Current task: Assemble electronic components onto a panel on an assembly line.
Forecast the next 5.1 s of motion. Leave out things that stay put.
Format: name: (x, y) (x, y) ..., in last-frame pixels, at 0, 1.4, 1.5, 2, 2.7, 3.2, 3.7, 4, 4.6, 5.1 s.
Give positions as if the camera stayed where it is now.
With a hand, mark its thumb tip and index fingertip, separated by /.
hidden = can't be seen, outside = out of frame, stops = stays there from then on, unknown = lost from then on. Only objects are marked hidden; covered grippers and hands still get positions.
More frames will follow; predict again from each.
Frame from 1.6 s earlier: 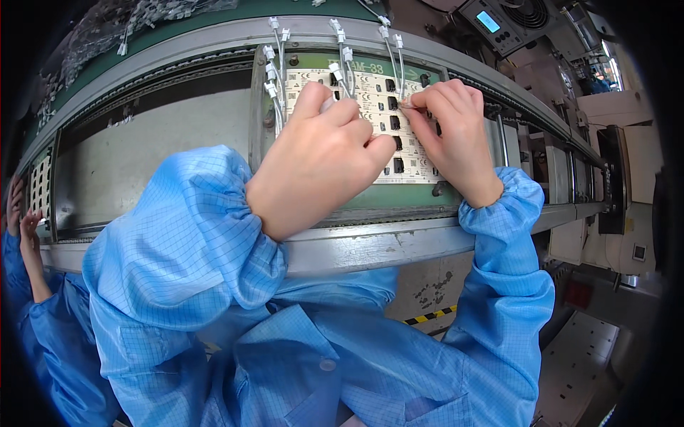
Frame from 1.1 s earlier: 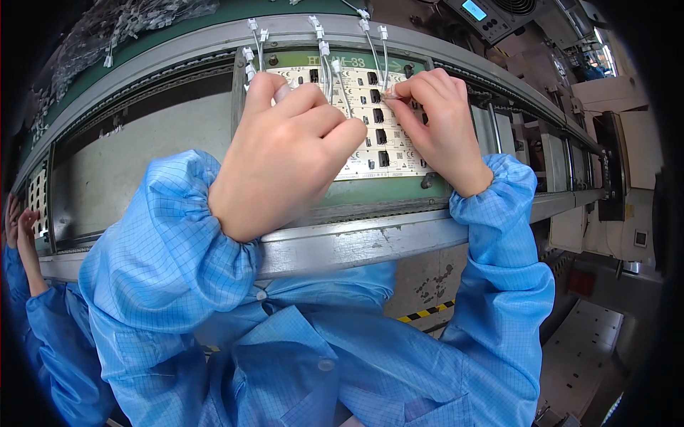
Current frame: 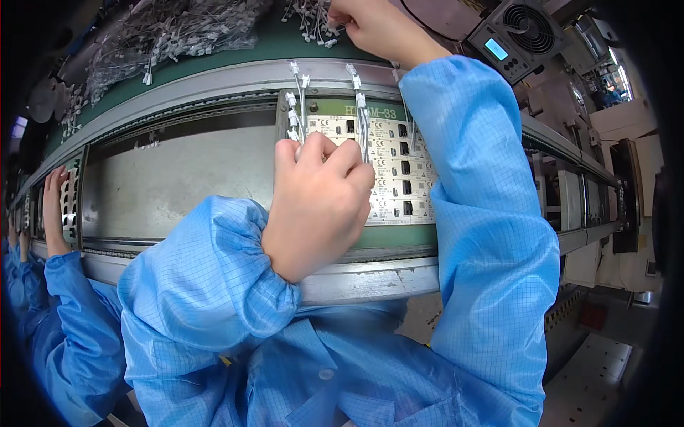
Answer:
short gray cable with white connectors: (362, 139) (341, 145) (342, 144) (342, 142) (349, 143) stops
short gray cable with white connectors: (327, 23) (423, 166) (423, 166) (423, 157) (428, 110) (421, 138) (409, 127) (409, 130) (408, 138) (408, 138)
left hand: (356, 190)/(359, 189) (338, 188)/(341, 187) (339, 188)/(341, 188) (337, 187)/(342, 184) (320, 45)/(318, 43) (355, 45)/(361, 46) outside (325, 11)/(326, 16) (367, 201)/(367, 197) (364, 204)/(367, 200)
right hand: (350, 18)/(339, 15) (437, 141)/(440, 129) (444, 159)/(443, 145) (434, 193)/(438, 185) (453, 147)/(453, 134) (426, 169)/(426, 159) (417, 167)/(419, 161) (420, 170)/(422, 165) (375, 46)/(368, 39) (381, 31)/(384, 25)

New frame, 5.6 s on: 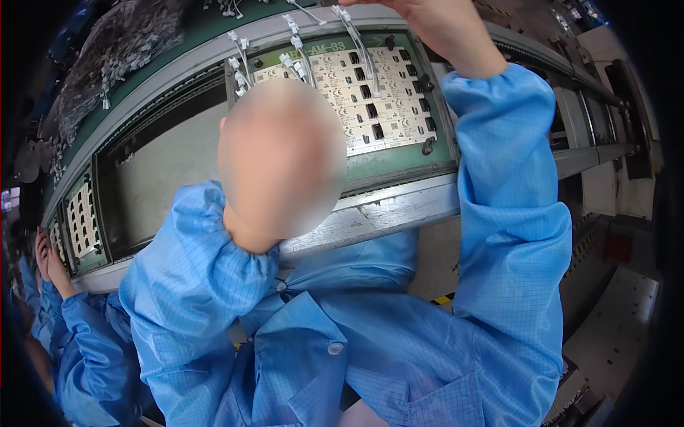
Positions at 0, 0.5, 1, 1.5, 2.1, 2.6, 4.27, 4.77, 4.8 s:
short gray cable with white connectors: (313, 92) (315, 105) (323, 103) (322, 104) (331, 103) (332, 112) hidden hidden hidden
short gray cable with white connectors: hidden hidden (416, 29) (394, 32) hidden hidden hidden hidden hidden
left hand: (323, 148)/(325, 143) (315, 151)/(320, 147) (321, 151)/(325, 145) (323, 153)/(324, 147) (319, 146)/(320, 141) (320, 156)/(327, 150) (334, 153)/(341, 153) (345, 174)/(351, 170) (351, 177)/(358, 173)
right hand: outside outside (503, 27)/(485, 17) (435, 10)/(426, 3) (424, 19)/(414, 10) (446, 26)/(438, 21) unknown

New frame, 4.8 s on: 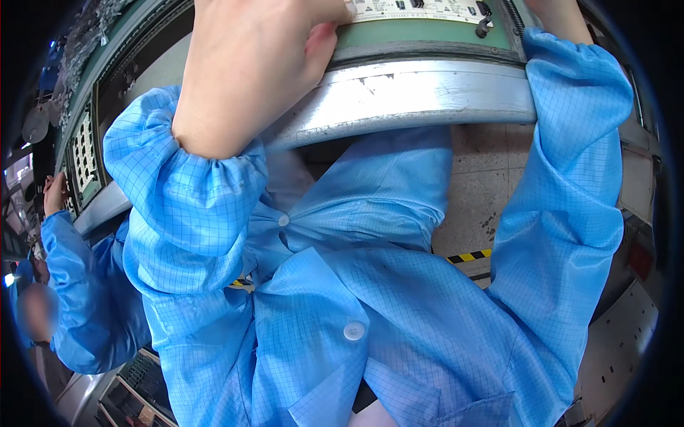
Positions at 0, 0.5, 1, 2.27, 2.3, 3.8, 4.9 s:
left hand: (344, 23)/(354, 17) outside outside unknown

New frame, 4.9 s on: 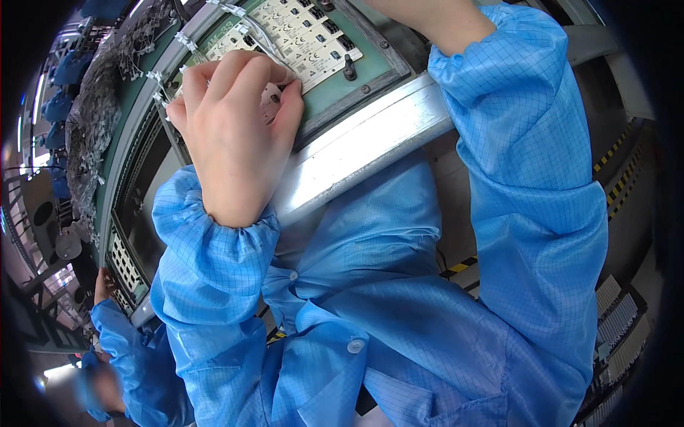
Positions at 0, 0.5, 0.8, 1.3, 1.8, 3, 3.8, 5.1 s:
short gray cable with white connectors: (267, 51) (241, 72) (224, 87) stops
left hand: (282, 90)/(275, 82) (272, 42)/(246, 43) (275, 18)/(242, 11) (264, 15)/(252, 2) (260, 7)/outside (277, 8)/outside (273, 15)/outside outside

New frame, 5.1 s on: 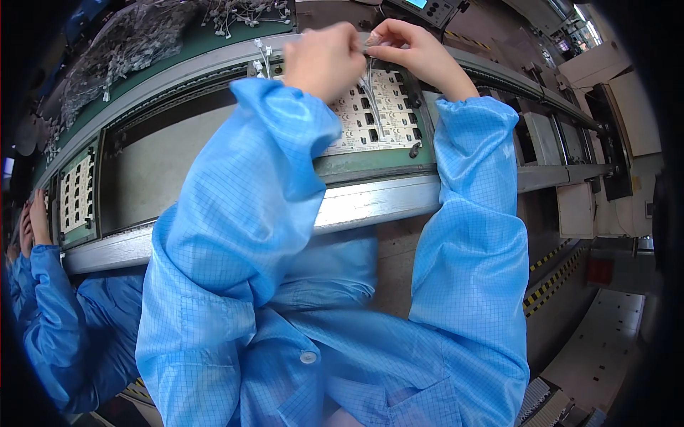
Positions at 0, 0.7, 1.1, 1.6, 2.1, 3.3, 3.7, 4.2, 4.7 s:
green carrier tray with white circuit panel: (349, 115) (349, 115) (349, 115) (349, 115) (349, 115) (342, 121) (353, 114) (332, 112) (323, 112)
left hand: (355, 54)/(349, 43) (330, 37)/(332, 30) (354, 50)/(358, 37) (321, 49)/(332, 35) (276, 54)/(254, 53) (300, 64)/(302, 60) (243, 38)/(244, 27) (230, 75)/(234, 63) (171, 93)/(161, 79)
right hand: (370, 50)/(371, 44) (369, 51)/(371, 41) (367, 47)/(371, 39) (364, 57)/(363, 54) (346, 47)/(355, 41) (335, 66)/(351, 64) (386, 31)/(387, 32) (388, 69)/(349, 56) (343, 139)/(300, 129)

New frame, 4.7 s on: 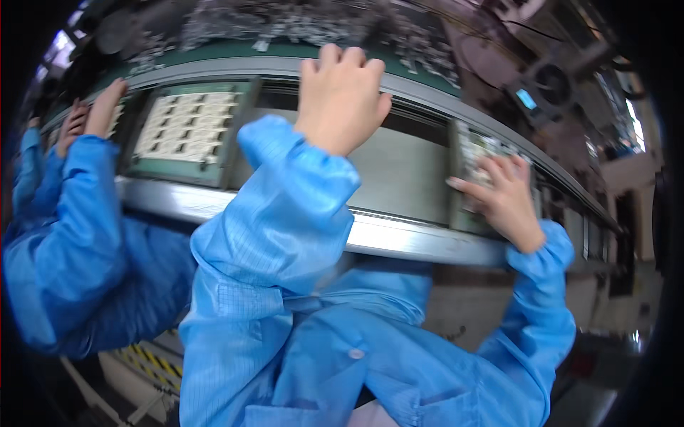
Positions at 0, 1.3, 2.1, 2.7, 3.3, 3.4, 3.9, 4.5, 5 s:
green carrier tray with white circuit panel: (492, 184) (578, 215) stops
short gray cable with white connectors: hidden hidden hidden (365, 39) (287, 77) (289, 78) (304, 88) (301, 88) hidden
short gray cable with white connectors: hidden hidden hidden (370, 55) (336, 84) (336, 84) (336, 84) (336, 84) (331, 74)
short gray cable with white connectors: hidden hidden hidden (396, 61) (388, 46) (374, 63) (382, 70) (406, 67) (377, 94)
left hand: (368, 93)/(360, 72) (159, 119)/(165, 106) (320, 67)/(324, 57) (363, 42)/(360, 31) (286, 101)/(288, 95) (291, 103)/(293, 98) (295, 112)/(299, 111) (286, 116)/(288, 116) (324, 102)/(330, 97)
right hand: (477, 200)/(458, 182) (565, 223)/(568, 227) (482, 124)/(476, 112) (402, 68)/(404, 64) (413, 58)/(406, 52) (401, 67)/(397, 61) (403, 87)/(402, 79) (436, 80)/(427, 71) (387, 116)/(390, 111)

